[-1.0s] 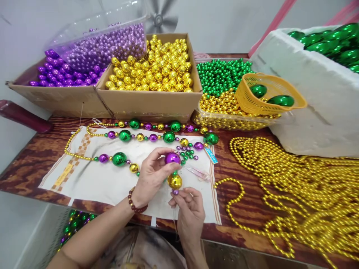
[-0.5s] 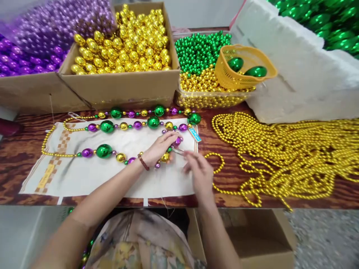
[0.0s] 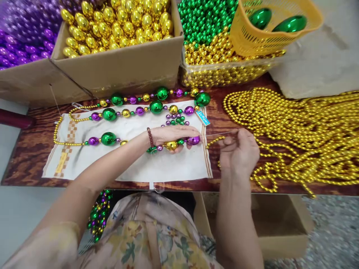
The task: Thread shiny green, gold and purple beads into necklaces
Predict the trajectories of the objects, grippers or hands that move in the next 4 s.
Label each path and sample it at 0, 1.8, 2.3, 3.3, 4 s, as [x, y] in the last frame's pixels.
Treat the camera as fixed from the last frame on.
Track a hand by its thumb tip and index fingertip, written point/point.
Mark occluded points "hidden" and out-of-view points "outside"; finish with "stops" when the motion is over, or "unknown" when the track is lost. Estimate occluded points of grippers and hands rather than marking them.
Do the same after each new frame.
long threading needle: [223, 134] hidden [252, 146] [197, 149] [196, 151]
large purple bead: [194, 140] [185, 151] stops
left hand: [206, 135]/[203, 143] [189, 101]/[189, 100] [195, 56]/[198, 57] [188, 105]/[187, 106] [181, 110]/[184, 109]
right hand: [232, 128]/[231, 132] [309, 180]/[305, 176] [236, 168]/[227, 165] [203, 164]/[193, 157] [202, 167]/[193, 160]

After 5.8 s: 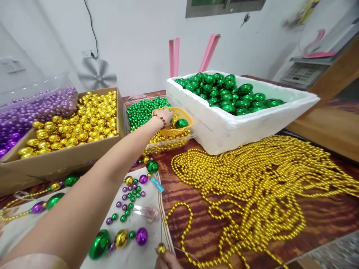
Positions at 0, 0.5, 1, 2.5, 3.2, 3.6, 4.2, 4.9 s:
long threading needle: hidden [162, 236] [165, 238] [149, 249] [139, 261] [139, 247] [138, 248] [135, 241]
small gold bead: hidden [165, 252] [161, 250] outside outside outside [141, 262] [141, 263]
large green oval bead: hidden [133, 111] [86, 249] [115, 209] [116, 207] [114, 218] [109, 236] [108, 224]
left hand: [169, 126]/[172, 119] [111, 106]/[132, 98] [79, 254]/[91, 228] [110, 203]/[117, 197] [109, 200]/[118, 197] [108, 217]/[117, 199] [102, 239]/[115, 213] [102, 221]/[112, 204]

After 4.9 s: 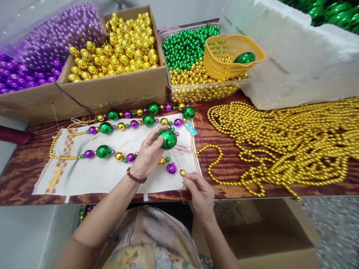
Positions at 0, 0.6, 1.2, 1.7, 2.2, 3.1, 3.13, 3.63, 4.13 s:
long threading needle: [177, 161] [178, 162] [185, 165] [198, 162] [195, 157] [188, 154] [188, 154] [192, 153] [221, 154]
small gold bead: [183, 173] [182, 171] [185, 168] hidden hidden [201, 171] [200, 171] [194, 161] hidden
large green oval bead: [168, 140] [171, 144] [185, 156] [198, 161] [195, 158] [193, 160] [193, 160] [192, 149] hidden
left hand: [165, 136]/[168, 128] [168, 143]/[173, 130] [184, 157]/[186, 141] [159, 127]/[162, 128] [156, 136]/[157, 138] [176, 125]/[180, 128] [177, 125]/[180, 128] [193, 129]/[196, 132] [219, 157]/[218, 165]
right hand: [186, 178]/[183, 181] [185, 175]/[182, 178] [186, 169]/[186, 172] [197, 170]/[196, 173] [196, 168]/[195, 173] [205, 175]/[203, 181] [205, 175]/[203, 181] [195, 166]/[194, 169] [225, 151]/[226, 150]

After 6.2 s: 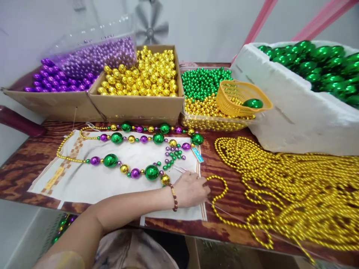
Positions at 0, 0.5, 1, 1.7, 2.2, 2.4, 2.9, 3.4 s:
long threading needle: hidden hidden [227, 177] [202, 182] [200, 184] [202, 184] [214, 174] [208, 171]
large gold bead: hidden hidden [168, 94] [191, 154] [192, 153] [198, 160] [219, 190] [212, 187]
left hand: [208, 196]/[203, 192] [157, 86]/[154, 86] [164, 91]/[173, 87] [186, 148]/[193, 151] [188, 149]/[190, 149] [199, 157]/[197, 153] [225, 200]/[222, 178] [165, 165]/[164, 167]

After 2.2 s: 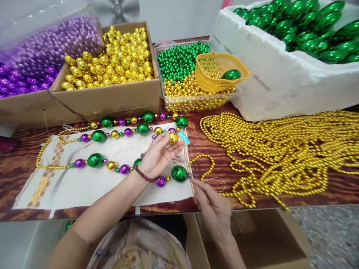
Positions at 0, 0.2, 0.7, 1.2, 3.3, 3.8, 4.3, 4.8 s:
long threading needle: [187, 166] [189, 165] [199, 154] [193, 152] hidden hidden hidden [178, 151]
large gold bead: [173, 138] [179, 144] [204, 168] [198, 166] hidden hidden [198, 162] [187, 168]
small green bead: hidden hidden hidden hidden hidden hidden [199, 155] [182, 158]
large purple bead: hidden hidden hidden hidden hidden hidden [99, 107] [159, 137]
left hand: [169, 135]/[172, 134] [179, 140]/[178, 137] [208, 177]/[205, 157] [153, 155]/[153, 157] [19, 76]/[25, 76] [47, 92]/[40, 91] [96, 103]/[102, 98] [158, 128]/[162, 128]
right hand: [197, 187]/[189, 181] [196, 185]/[189, 179] [204, 178]/[201, 176] [200, 175]/[199, 176] unknown

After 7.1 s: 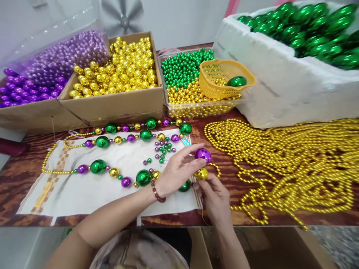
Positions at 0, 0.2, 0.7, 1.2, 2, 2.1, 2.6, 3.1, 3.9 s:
long threading needle: [202, 166] [208, 164] [199, 165] [198, 160] [189, 163] [189, 164] [189, 163] [215, 158] [251, 146]
large gold bead: [201, 173] [206, 172] [201, 174] [202, 174] [196, 178] [196, 178] [193, 172] [196, 168] [191, 170]
small green bead: [204, 166] [207, 166] [199, 168] [199, 163] [190, 166] [190, 167] [188, 162] [201, 162] hidden
large purple bead: [203, 156] [210, 158] [199, 160] [195, 153] [185, 156] [185, 156] [186, 152] [204, 152] hidden
small gold bead: hidden hidden hidden [186, 128] [178, 136] [178, 136] [183, 142] hidden hidden
left hand: [205, 159]/[207, 147] [192, 106]/[198, 102] [185, 91]/[188, 93] [186, 126]/[191, 126] [178, 135]/[178, 132] [178, 136]/[178, 132] [186, 141]/[187, 138] [212, 138]/[214, 142] [224, 155]/[221, 161]
right hand: [199, 178]/[199, 182] [205, 177]/[204, 181] [203, 177]/[199, 184] [206, 181]/[205, 188] [201, 185]/[200, 193] [201, 185]/[201, 193] [196, 180]/[196, 184] [220, 162]/[218, 159] [270, 137]/[267, 143]

